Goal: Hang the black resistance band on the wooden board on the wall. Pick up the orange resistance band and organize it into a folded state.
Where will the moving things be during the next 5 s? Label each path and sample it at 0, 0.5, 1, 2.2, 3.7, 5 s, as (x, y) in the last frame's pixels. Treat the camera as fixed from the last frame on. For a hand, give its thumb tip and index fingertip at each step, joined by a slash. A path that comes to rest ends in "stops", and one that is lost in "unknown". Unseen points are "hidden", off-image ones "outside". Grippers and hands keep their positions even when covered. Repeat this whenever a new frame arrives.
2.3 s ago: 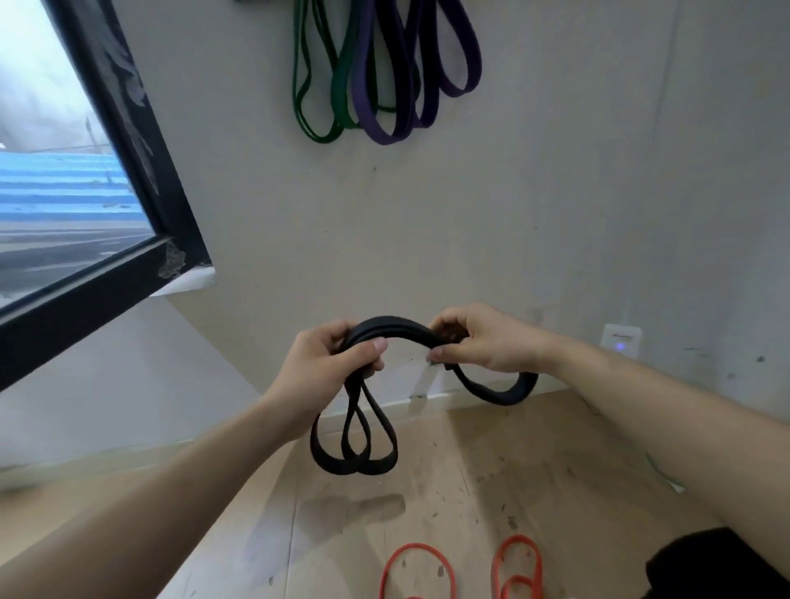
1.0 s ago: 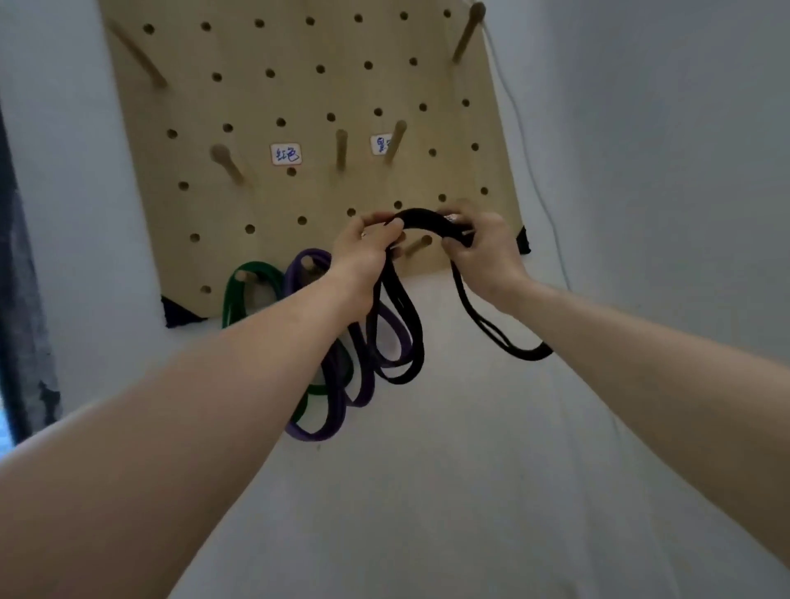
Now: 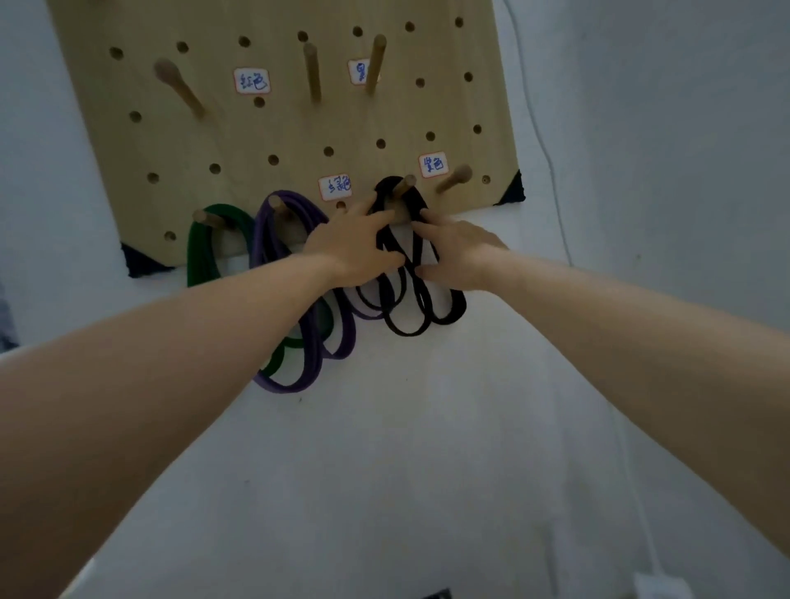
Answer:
black resistance band: (413, 259) (297, 487) stops
left hand: (405, 253)/(394, 208) (378, 581)/(375, 560) outside outside outside outside
right hand: (416, 266)/(412, 217) (405, 547)/(407, 533) outside outside outside outside

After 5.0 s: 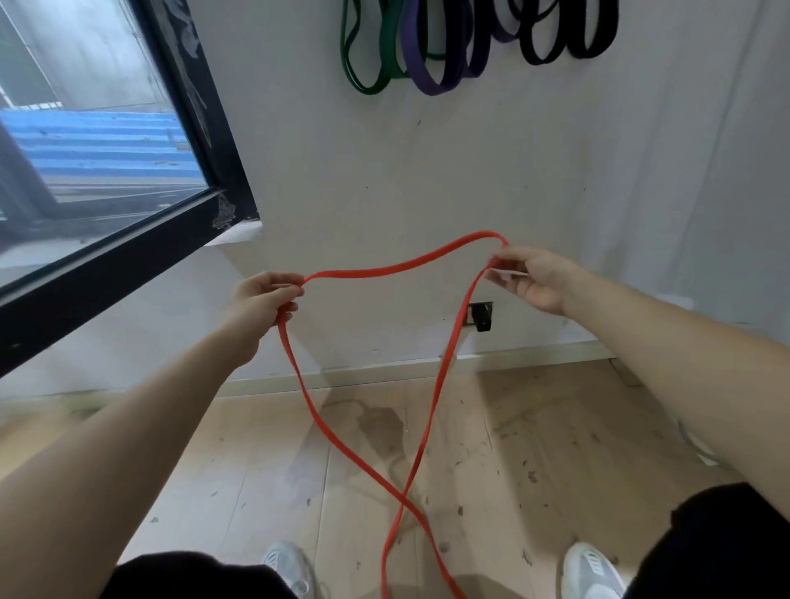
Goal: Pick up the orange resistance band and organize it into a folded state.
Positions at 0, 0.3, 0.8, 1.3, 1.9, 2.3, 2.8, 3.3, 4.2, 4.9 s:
orange resistance band: (401, 383) (410, 381) (439, 436) (430, 393) (418, 365) (410, 387) (413, 363) (401, 301) (415, 359) (413, 340)
left hand: (296, 290)/(303, 283) (310, 331)/(316, 324) (355, 351)/(359, 337) (454, 341)/(455, 337) (414, 281)/(418, 283) (434, 301)/(436, 299) (424, 322)/(424, 322) (397, 263)/(403, 249) (415, 302)/(420, 290) (408, 268)/(418, 261)
right hand: (492, 255)/(496, 256) (489, 251)/(492, 249) (465, 276)/(468, 263) (449, 235)/(453, 222) (513, 285)/(513, 278) (453, 302)/(441, 271) (442, 256)/(436, 260) (511, 204)/(499, 210) (432, 258)/(425, 265) (433, 305)/(427, 292)

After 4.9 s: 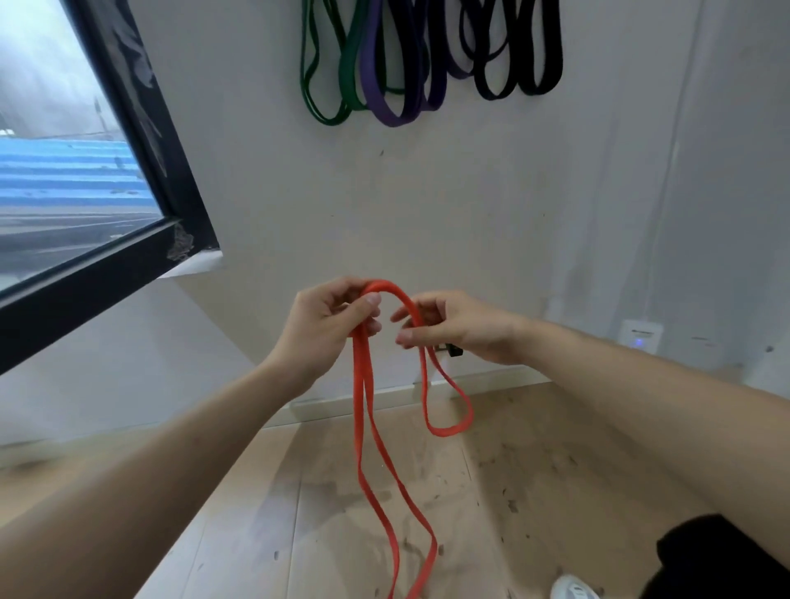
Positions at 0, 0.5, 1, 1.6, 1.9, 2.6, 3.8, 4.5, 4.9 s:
orange resistance band: (377, 377) (382, 352) (390, 336) (384, 396) (390, 374) (404, 335) (409, 300) (387, 391) (401, 336)
left hand: (372, 298)/(382, 291) (375, 320)/(376, 313) (361, 303)/(366, 298) (379, 308)/(381, 293) (373, 344)/(376, 327) (356, 295)/(367, 289) (363, 312)/(368, 300) (375, 316)/(376, 301) (368, 338)/(371, 320)
right hand: (399, 335)/(393, 321) (412, 264)/(407, 274) (441, 271)/(436, 281) (382, 317)/(380, 310) (401, 280)/(395, 287) (435, 314)/(433, 318) (463, 250)/(455, 260) (381, 319)/(379, 325) (421, 254)/(413, 266)

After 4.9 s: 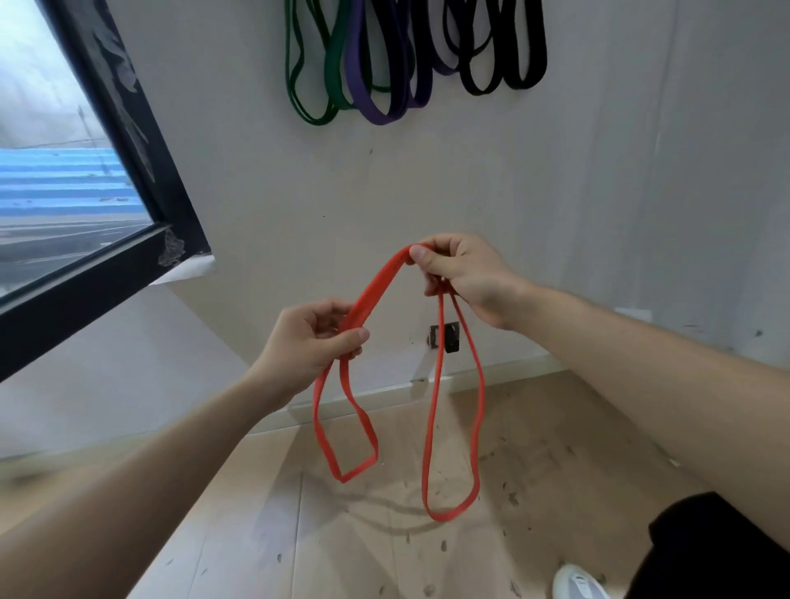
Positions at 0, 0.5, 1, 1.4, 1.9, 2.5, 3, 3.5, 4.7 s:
orange resistance band: (395, 333) (396, 329) (385, 389) (402, 338) (420, 366) (426, 376) (445, 362) (406, 407) (433, 403)
left hand: (362, 336)/(365, 318) (345, 308)/(352, 292) (370, 315)/(376, 299) (363, 316)/(369, 286) (359, 306)/(362, 289) (362, 326)/(365, 301) (354, 316)/(358, 298) (369, 323)/(370, 308) (370, 318)/(375, 305)
right hand: (412, 251)/(405, 263) (432, 310)/(427, 310) (377, 310)/(378, 318) (413, 256)/(412, 273) (409, 325)/(403, 316) (401, 279)/(398, 289) (437, 264)/(431, 272) (382, 320)/(382, 328) (371, 313)/(375, 319)

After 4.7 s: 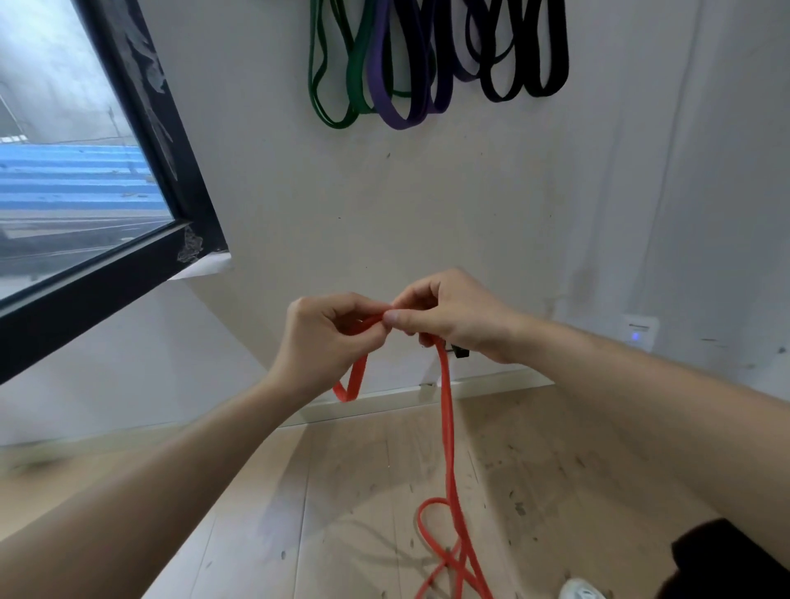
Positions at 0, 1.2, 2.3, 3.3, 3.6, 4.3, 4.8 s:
orange resistance band: (446, 408) (477, 408) (458, 406) (422, 416) (429, 366) (432, 405) (400, 382)
left hand: (385, 320)/(391, 307) (346, 331)/(348, 314) (307, 270)/(327, 288) (413, 322)/(409, 337) (358, 248)/(364, 264) (427, 326)/(419, 329) (370, 293)/(368, 296)
right hand: (386, 315)/(389, 321) (444, 283)/(444, 291) (444, 381)/(445, 390) (406, 346)/(410, 355) (421, 363)/(419, 371) (415, 337)/(411, 326) (435, 330)/(431, 327)

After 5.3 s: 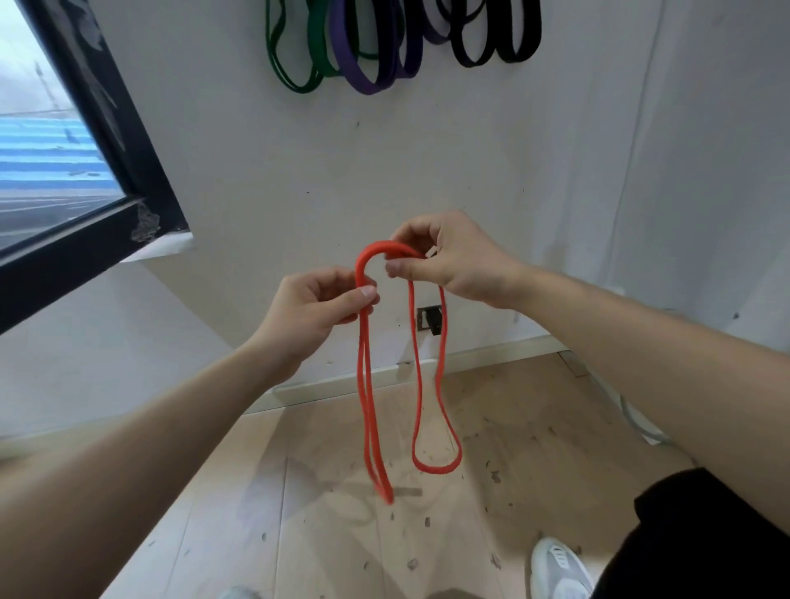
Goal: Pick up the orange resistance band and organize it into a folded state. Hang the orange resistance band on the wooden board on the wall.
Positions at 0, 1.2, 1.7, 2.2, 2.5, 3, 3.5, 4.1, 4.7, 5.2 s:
orange resistance band: (397, 358) (388, 296) (346, 358) (394, 338) (380, 319) (401, 279) (484, 113) outside outside outside
left hand: (370, 291)/(373, 287) (368, 354)/(366, 348) (366, 315)/(363, 312) (384, 318)/(379, 306) (380, 317)/(374, 301) (385, 203)/(389, 200) outside outside outside outside
right hand: (387, 266)/(383, 257) (490, 173)/(493, 168) (466, 280)/(449, 264) (385, 313)/(379, 311) (410, 251)/(405, 251) (409, 249)/(403, 237) (503, 46)/(498, 7) outside outside outside

